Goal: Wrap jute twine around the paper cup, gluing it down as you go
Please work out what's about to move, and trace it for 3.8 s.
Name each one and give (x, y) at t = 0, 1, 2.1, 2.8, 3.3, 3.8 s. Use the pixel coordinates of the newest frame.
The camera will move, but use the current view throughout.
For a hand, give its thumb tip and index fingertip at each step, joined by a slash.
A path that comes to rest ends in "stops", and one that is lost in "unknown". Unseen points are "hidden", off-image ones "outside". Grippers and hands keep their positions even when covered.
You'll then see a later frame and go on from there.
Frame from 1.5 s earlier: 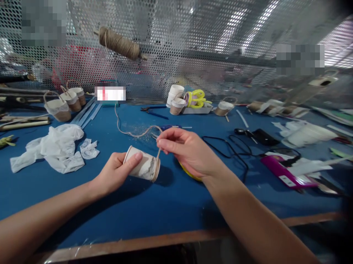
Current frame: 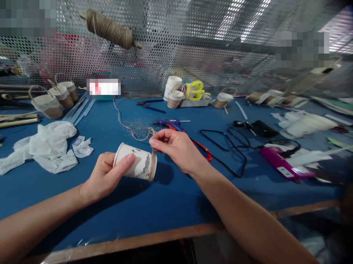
white printed paper cup: (136, 163) (130, 152) (130, 152) (130, 152) (131, 151) (136, 149)
jute twine strand: (138, 139) (131, 133) (130, 133) (130, 132) stops
left hand: (134, 156)/(130, 177) (127, 140)/(135, 153) (129, 143)/(134, 156) (129, 144)/(135, 156) (131, 148)/(134, 161) (137, 148)/(141, 148)
right hand: (149, 142)/(152, 142) (149, 136)/(150, 139) (143, 154)/(146, 156) (144, 153)/(146, 156) (148, 145)/(149, 151) (149, 145)/(152, 150)

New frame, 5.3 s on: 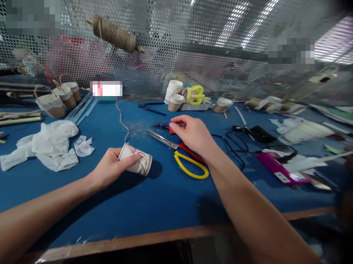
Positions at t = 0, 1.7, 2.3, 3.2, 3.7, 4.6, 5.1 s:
white printed paper cup: (136, 160) (126, 146) (126, 146) (128, 147) stops
blue hot glue gun: (170, 127) hidden (172, 154) (175, 152) (177, 149) stops
left hand: (142, 155)/(144, 159) (131, 138)/(132, 143) (132, 138)/(132, 143) (133, 143)/(135, 148) (133, 147)/(135, 151) (134, 151)/(133, 160) (133, 148)/(135, 154)

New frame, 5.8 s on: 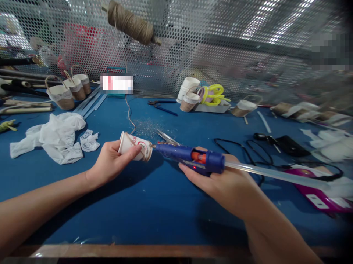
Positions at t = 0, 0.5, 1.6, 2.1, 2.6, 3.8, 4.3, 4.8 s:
blue hot glue gun: (191, 157) (191, 159) (190, 157) (184, 163) (186, 163) (191, 160) (193, 158) (192, 150)
left hand: (140, 147)/(141, 151) (141, 147)/(143, 150) (141, 145)/(143, 150) (139, 141)/(140, 146) (140, 142)/(141, 147) (140, 144)/(142, 148) (140, 145)/(143, 149) (142, 154)/(141, 161)
right hand: (203, 162)/(183, 167) (200, 163)/(185, 168) (194, 162)/(183, 168) (190, 168)/(178, 171) (195, 169)/(180, 171) (199, 166)/(182, 168) (200, 166)/(182, 167) (185, 160)/(187, 168)

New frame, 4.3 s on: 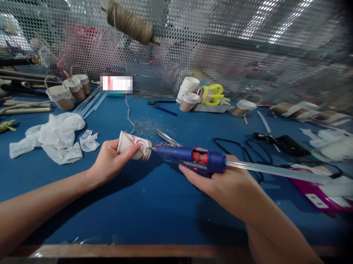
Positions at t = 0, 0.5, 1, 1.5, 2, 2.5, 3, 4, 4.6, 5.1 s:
white printed paper cup: (135, 147) (138, 150) (136, 150) (142, 161) (148, 172) (143, 165) (142, 164) stops
blue hot glue gun: (192, 158) (191, 149) (197, 124) (192, 132) stops
jute twine strand: (132, 125) (132, 124) (129, 123) (129, 125) (132, 136) (148, 129) (150, 123) (149, 124) (147, 127) (147, 128)
left hand: (140, 145)/(142, 149) (141, 153)/(141, 161) (141, 149)/(143, 153) (147, 166)/(141, 178) (150, 181)/(138, 191) (151, 161)/(153, 165) (150, 160)/(152, 162) (149, 159)/(150, 163) (146, 163)/(147, 169) (145, 164)/(145, 172)
right hand: (199, 165)/(181, 167) (185, 159)/(186, 168) (191, 122)/(196, 132) (161, 130)/(161, 146) (143, 151)/(139, 151) (167, 137)/(171, 139) (169, 133)/(173, 135) (169, 134)/(173, 137) (163, 139)/(166, 141) (157, 145)/(161, 146)

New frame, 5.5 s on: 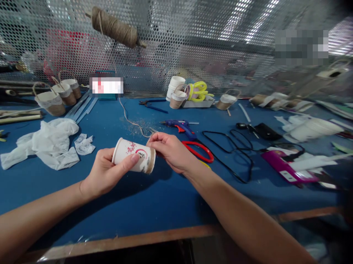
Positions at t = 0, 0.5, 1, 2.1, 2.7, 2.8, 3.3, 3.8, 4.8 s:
white printed paper cup: (134, 156) (129, 148) (130, 148) (131, 148) (135, 154) (135, 153) (135, 156) (133, 157) (129, 148)
blue hot glue gun: (180, 127) (180, 127) (180, 127) (180, 127) (180, 127) (180, 127) (180, 127) (180, 127) (200, 111)
jute twine strand: (139, 127) (135, 125) (135, 125) (134, 124) (134, 125) (134, 125) (134, 128) (133, 126) (130, 123)
left hand: (139, 156)/(141, 162) (132, 137)/(134, 143) (134, 141)/(136, 144) (138, 143)/(139, 147) (144, 159)/(143, 157) (143, 158)/(143, 154) (144, 156)/(144, 155) (140, 150)/(142, 156) (134, 142)/(137, 148)
right hand: (148, 145)/(150, 144) (147, 141)/(150, 146) (144, 150)/(146, 150) (152, 142)/(152, 143) (146, 145)/(144, 141) (149, 142)/(149, 142) (143, 152)/(144, 149) (149, 142)/(147, 138) (184, 124)/(184, 125)

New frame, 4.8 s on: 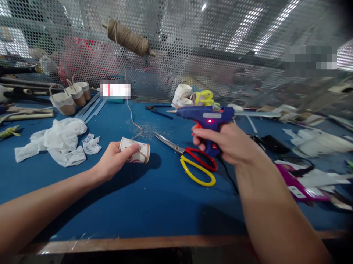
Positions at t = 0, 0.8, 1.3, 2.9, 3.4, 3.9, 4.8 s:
blue hot glue gun: (207, 120) (178, 153) (178, 152) (184, 150) (184, 151) (183, 156) (189, 152)
right hand: (190, 131)/(190, 132) (185, 163)/(167, 166) (189, 159)/(171, 162) (188, 155)/(176, 160) (192, 156)/(177, 160) (196, 162)/(178, 168) (196, 157)/(179, 163)

